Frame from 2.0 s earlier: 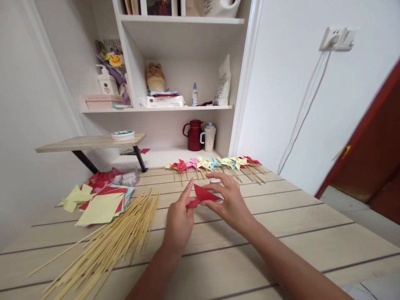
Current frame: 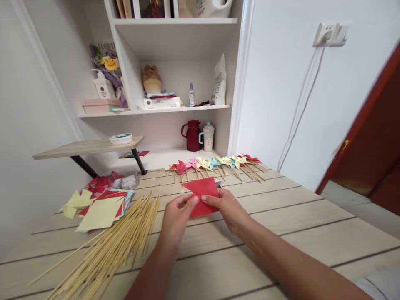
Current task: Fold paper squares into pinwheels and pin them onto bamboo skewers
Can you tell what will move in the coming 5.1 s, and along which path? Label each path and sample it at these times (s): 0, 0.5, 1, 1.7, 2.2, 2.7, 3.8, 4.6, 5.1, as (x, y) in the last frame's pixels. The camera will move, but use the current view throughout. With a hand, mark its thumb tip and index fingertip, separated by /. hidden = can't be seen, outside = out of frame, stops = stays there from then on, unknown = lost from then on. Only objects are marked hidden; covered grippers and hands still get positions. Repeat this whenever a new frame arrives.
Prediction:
red paper pinwheel: (201, 197) (187, 193) (185, 193) (193, 197) (193, 199) (190, 196) (194, 198) stops
left hand: (200, 198)/(198, 196) (186, 193)/(184, 195) (183, 192)/(182, 193) (190, 196)/(190, 195) (193, 197)/(193, 197) (191, 196)/(190, 195) (196, 200)/(195, 199) stops
right hand: (201, 197)/(199, 196) (211, 185)/(210, 177) (210, 186)/(206, 183) (206, 197)/(201, 189) (203, 208)/(203, 207) (203, 205)/(198, 201) (203, 203)/(202, 204) (204, 204)/(203, 200) (203, 204)/(203, 205)

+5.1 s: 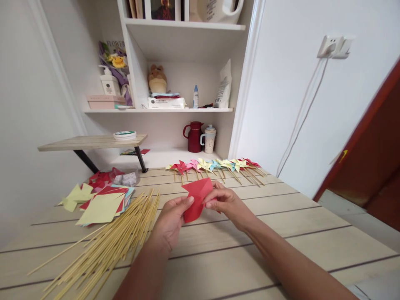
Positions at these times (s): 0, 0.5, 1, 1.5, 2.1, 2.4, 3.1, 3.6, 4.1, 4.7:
red paper pinwheel: (197, 198) (197, 198) (197, 198) (198, 198) (198, 198) (198, 197) (202, 204) (209, 191) (206, 195) (203, 197)
left hand: (198, 198)/(198, 197) (198, 197)/(198, 198) (198, 198)/(196, 197) (198, 199)/(197, 198) (203, 201)/(200, 208) (195, 201)/(192, 212) (196, 205)/(203, 209) (197, 194)/(176, 172) unknown
right hand: (205, 204)/(205, 204) (203, 202)/(207, 206) (203, 203)/(211, 206) (204, 203)/(213, 206) (204, 204)/(213, 207) (207, 196)/(208, 189) (204, 202)/(201, 201) (209, 190)/(207, 190) (206, 194)/(205, 195) (204, 198)/(204, 200)

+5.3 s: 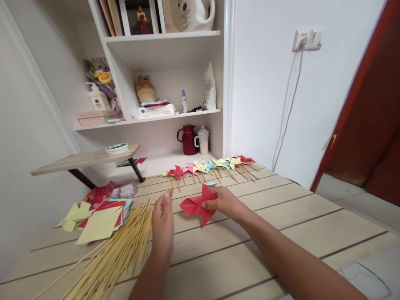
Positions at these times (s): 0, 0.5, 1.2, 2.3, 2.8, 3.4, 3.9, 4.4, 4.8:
red paper pinwheel: (201, 204) (208, 212) (195, 212) (178, 198) (182, 198) (187, 198) (188, 200) (184, 199) (194, 205)
left hand: (168, 193)/(175, 192) (203, 211)/(202, 212) (195, 210)/(194, 216) (179, 199)/(179, 203) (184, 200)/(186, 202) (189, 200)/(189, 202) (191, 201)/(190, 204) (183, 200)/(183, 202) (193, 205)/(192, 209)
right hand: (204, 206)/(205, 207) (211, 214)/(213, 207) (198, 209)/(196, 204) (194, 206)/(189, 208) (191, 202)/(194, 207) (193, 202)/(200, 207) (194, 201)/(204, 203) (199, 193)/(199, 183) (195, 204)/(195, 202)

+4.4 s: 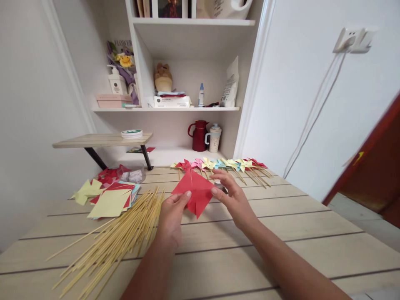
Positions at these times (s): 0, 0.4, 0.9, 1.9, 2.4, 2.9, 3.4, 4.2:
red paper pinwheel: (194, 192) (204, 199) (203, 196) (193, 189) (194, 189) (194, 188) (202, 198) (209, 192)
left hand: (193, 192)/(192, 194) (202, 199)/(200, 203) (203, 197)/(201, 202) (196, 193)/(196, 196) (196, 193)/(196, 196) (193, 192)/(194, 196) (197, 198)/(204, 200) (183, 184)/(171, 173)
right hand: (211, 188)/(211, 178) (206, 198)/(204, 196) (207, 192)/(206, 193) (204, 195)/(204, 201) (203, 197)/(206, 202) (203, 195)/(205, 189) (205, 196)/(201, 188) (208, 193)/(207, 193)

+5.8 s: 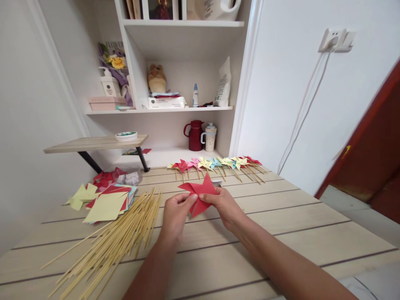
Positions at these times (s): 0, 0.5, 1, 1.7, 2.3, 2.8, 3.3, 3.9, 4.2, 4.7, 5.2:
red paper pinwheel: (199, 194) (193, 195) (182, 192) (189, 189) (191, 190) (191, 189) (196, 192) (200, 198) (204, 190) (201, 193) (201, 194)
left hand: (199, 195)/(197, 196) (192, 193)/(190, 194) (180, 189)/(179, 192) (188, 190)/(187, 192) (189, 190)/(188, 192) (191, 191)/(190, 191) (193, 194)/(195, 196) (198, 197)/(200, 197) (183, 184)/(169, 174) (203, 198)/(198, 195) (199, 194)/(196, 195)
right hand: (198, 196)/(197, 195) (199, 191)/(197, 189) (196, 205)/(189, 195) (195, 197)/(197, 201) (197, 196)/(201, 203) (195, 197)/(201, 202) (198, 193)/(201, 176) (200, 198)/(202, 202) (203, 190)/(202, 190) (200, 193)/(198, 193) (199, 193)/(200, 194)

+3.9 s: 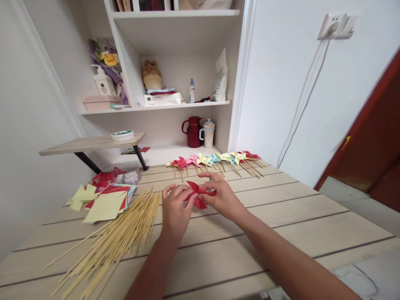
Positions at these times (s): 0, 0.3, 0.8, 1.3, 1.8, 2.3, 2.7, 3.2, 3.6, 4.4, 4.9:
red paper pinwheel: (198, 194) (202, 186) (199, 189) (199, 190) (197, 191) (186, 188) (181, 185) (186, 188) stops
left hand: (196, 193)/(198, 194) (181, 182)/(167, 172) (201, 194)/(196, 191) (197, 191)/(195, 192) (196, 191)/(192, 192) (185, 187)/(184, 189) (179, 186)/(180, 189) (186, 188)/(185, 190) (189, 189)/(188, 189) stops
right hand: (199, 195)/(200, 199) (201, 186)/(200, 187) (198, 189)/(196, 190) (197, 189)/(198, 191) (195, 190)/(196, 192) (199, 185)/(197, 179) (198, 197)/(190, 187) (194, 195)/(194, 198) (196, 192)/(198, 195) (197, 193)/(203, 198) (198, 188)/(201, 184)

